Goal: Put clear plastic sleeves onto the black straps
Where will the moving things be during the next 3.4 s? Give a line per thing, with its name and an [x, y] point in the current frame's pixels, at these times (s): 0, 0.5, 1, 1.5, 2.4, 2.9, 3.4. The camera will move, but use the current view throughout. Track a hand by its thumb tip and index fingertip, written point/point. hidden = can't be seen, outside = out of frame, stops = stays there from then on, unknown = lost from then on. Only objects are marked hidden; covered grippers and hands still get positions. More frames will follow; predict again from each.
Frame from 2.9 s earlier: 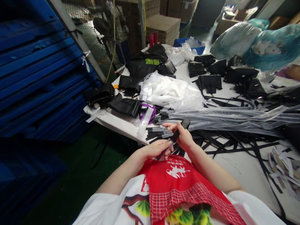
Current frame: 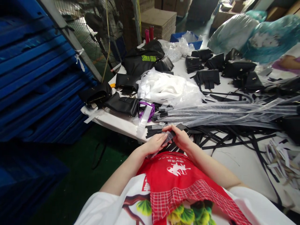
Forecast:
black strap: [172, 133] [176, 131] [179, 132] [176, 130] [178, 129] [175, 130] [178, 123]
clear plastic sleeve: [165, 139] [166, 141] [159, 146] [167, 138] stops
left hand: [168, 133]/[168, 144] [170, 133]/[171, 142] [162, 140]/[161, 149] [170, 133]/[168, 142] [169, 134]/[168, 142] [171, 133]/[170, 141] [170, 131]/[170, 138]
right hand: [172, 123]/[167, 127] [184, 114]/[182, 118] [199, 110]/[199, 112] [186, 113]/[187, 117] [190, 109]/[191, 114] [179, 114]/[177, 119] [182, 108]/[172, 113]

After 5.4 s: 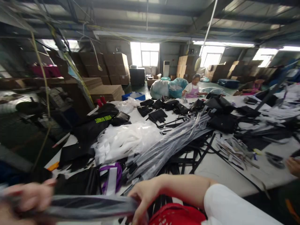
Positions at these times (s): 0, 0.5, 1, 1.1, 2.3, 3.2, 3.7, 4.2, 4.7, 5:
black strap: [89, 207] [118, 183] [174, 137] [170, 143] hidden hidden hidden hidden hidden hidden
clear plastic sleeve: [89, 207] [118, 183] [174, 137] [170, 143] hidden hidden hidden hidden hidden hidden
clear plastic sleeve: hidden hidden hidden hidden hidden [125, 150] [116, 130] [112, 152] outside outside
right hand: outside/[129, 222] [195, 140]/[195, 139] [189, 109]/[196, 113] [181, 137]/[182, 134] [175, 186]/[175, 187] [176, 188]/[176, 190] [170, 175]/[169, 175] [126, 150]/[119, 158] [134, 141]/[132, 142] [136, 136]/[135, 137]

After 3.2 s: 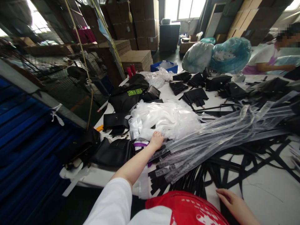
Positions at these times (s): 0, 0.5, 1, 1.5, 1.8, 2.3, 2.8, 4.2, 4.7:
clear plastic sleeve: [158, 133] [156, 113] [182, 181] outside [123, 216] outside [167, 180] [159, 224] outside
left hand: [165, 140]/[163, 140] [147, 105]/[149, 110] [161, 185]/[146, 196] outside unknown
right hand: [218, 194]/[215, 193] [215, 180]/[211, 177] [172, 146]/[162, 151] [170, 126]/[167, 127] [174, 121]/[171, 122] [161, 148]/[157, 152] [172, 168]/[164, 170] [162, 213]/[160, 204] outside

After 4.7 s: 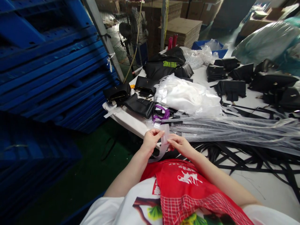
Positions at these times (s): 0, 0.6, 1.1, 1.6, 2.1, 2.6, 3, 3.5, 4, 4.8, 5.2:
clear plastic sleeve: [164, 142] [165, 143] [168, 145] [175, 146] [184, 146] [186, 158] [186, 145] [177, 135] [183, 148] [188, 145] [178, 141]
black strap: hidden hidden hidden hidden [219, 168] [217, 170] [219, 162] [292, 131] [200, 140] [213, 129] [205, 128]
left hand: [165, 132]/[162, 134] [169, 132]/[164, 133] [174, 138]/[177, 136] [180, 137]/[178, 137] [188, 150]/[182, 151] [189, 167]/[184, 169] [191, 143]/[188, 149] [180, 127]/[181, 135] [189, 150]/[187, 160] [186, 148]/[187, 156] [181, 144]/[182, 150]
right hand: [169, 140]/[166, 144] [169, 141]/[166, 145] [173, 138]/[170, 143] [172, 146]/[170, 148] [220, 165]/[218, 168] [214, 172]/[212, 174] [228, 145]/[220, 148] [286, 123]/[268, 137] [223, 109]/[217, 114] [197, 128]/[194, 126] [190, 134]/[186, 131]

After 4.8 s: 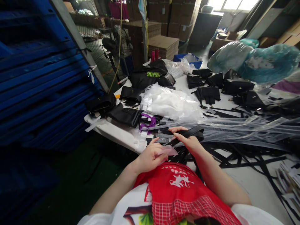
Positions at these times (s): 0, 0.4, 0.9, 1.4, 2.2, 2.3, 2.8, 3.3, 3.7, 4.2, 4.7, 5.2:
clear plastic sleeve: [168, 151] [159, 149] [166, 154] [158, 149] [153, 158] [153, 159] [151, 162] [155, 165] [165, 160] [162, 157] [164, 159] [168, 157]
black strap: [188, 133] [182, 132] [178, 133] [189, 137] [199, 147] [199, 148] [197, 151] [189, 151] [183, 150] [189, 137] [194, 140] [190, 137]
left hand: [166, 155]/[168, 163] [161, 151]/[163, 158] [168, 156]/[168, 165] [160, 151]/[161, 157] [156, 160]/[155, 167] [155, 162]/[155, 169] [154, 165]/[154, 172] [158, 168]/[157, 176] [168, 163]/[166, 171] [169, 156]/[169, 161] [172, 160]/[166, 165] [174, 163]/[168, 167]
right hand: [174, 134]/[173, 132] [169, 140]/[166, 137] [170, 145]/[165, 138] [176, 143]/[173, 142] [213, 145]/[206, 149] [215, 146]/[208, 151] [212, 148]/[204, 154] [197, 149]/[192, 155] [177, 152]/[175, 152] [189, 146]/[184, 144] [193, 143]/[191, 140] [182, 146]/[179, 144]

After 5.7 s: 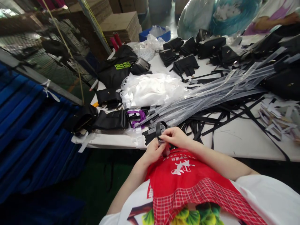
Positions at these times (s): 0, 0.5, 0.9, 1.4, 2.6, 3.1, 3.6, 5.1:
clear plastic sleeve: [164, 149] [159, 145] [162, 134] [188, 133] [244, 119] [240, 113] [236, 106] hidden
black strap: [159, 127] [160, 125] [171, 117] [207, 107] [254, 109] [248, 104] [243, 100] hidden
roll of clear tape: hidden hidden outside outside hidden hidden outside [218, 134]
left hand: [167, 143]/[168, 151] [163, 139]/[165, 145] [167, 127]/[167, 136] [214, 116]/[211, 124] [260, 108]/[245, 111] unknown
right hand: [161, 135]/[162, 139] [169, 123]/[163, 126] [175, 120]/[171, 117] [219, 116]/[213, 115] [287, 121]/[274, 128] [293, 106]/[291, 107] outside [210, 133]/[211, 135]

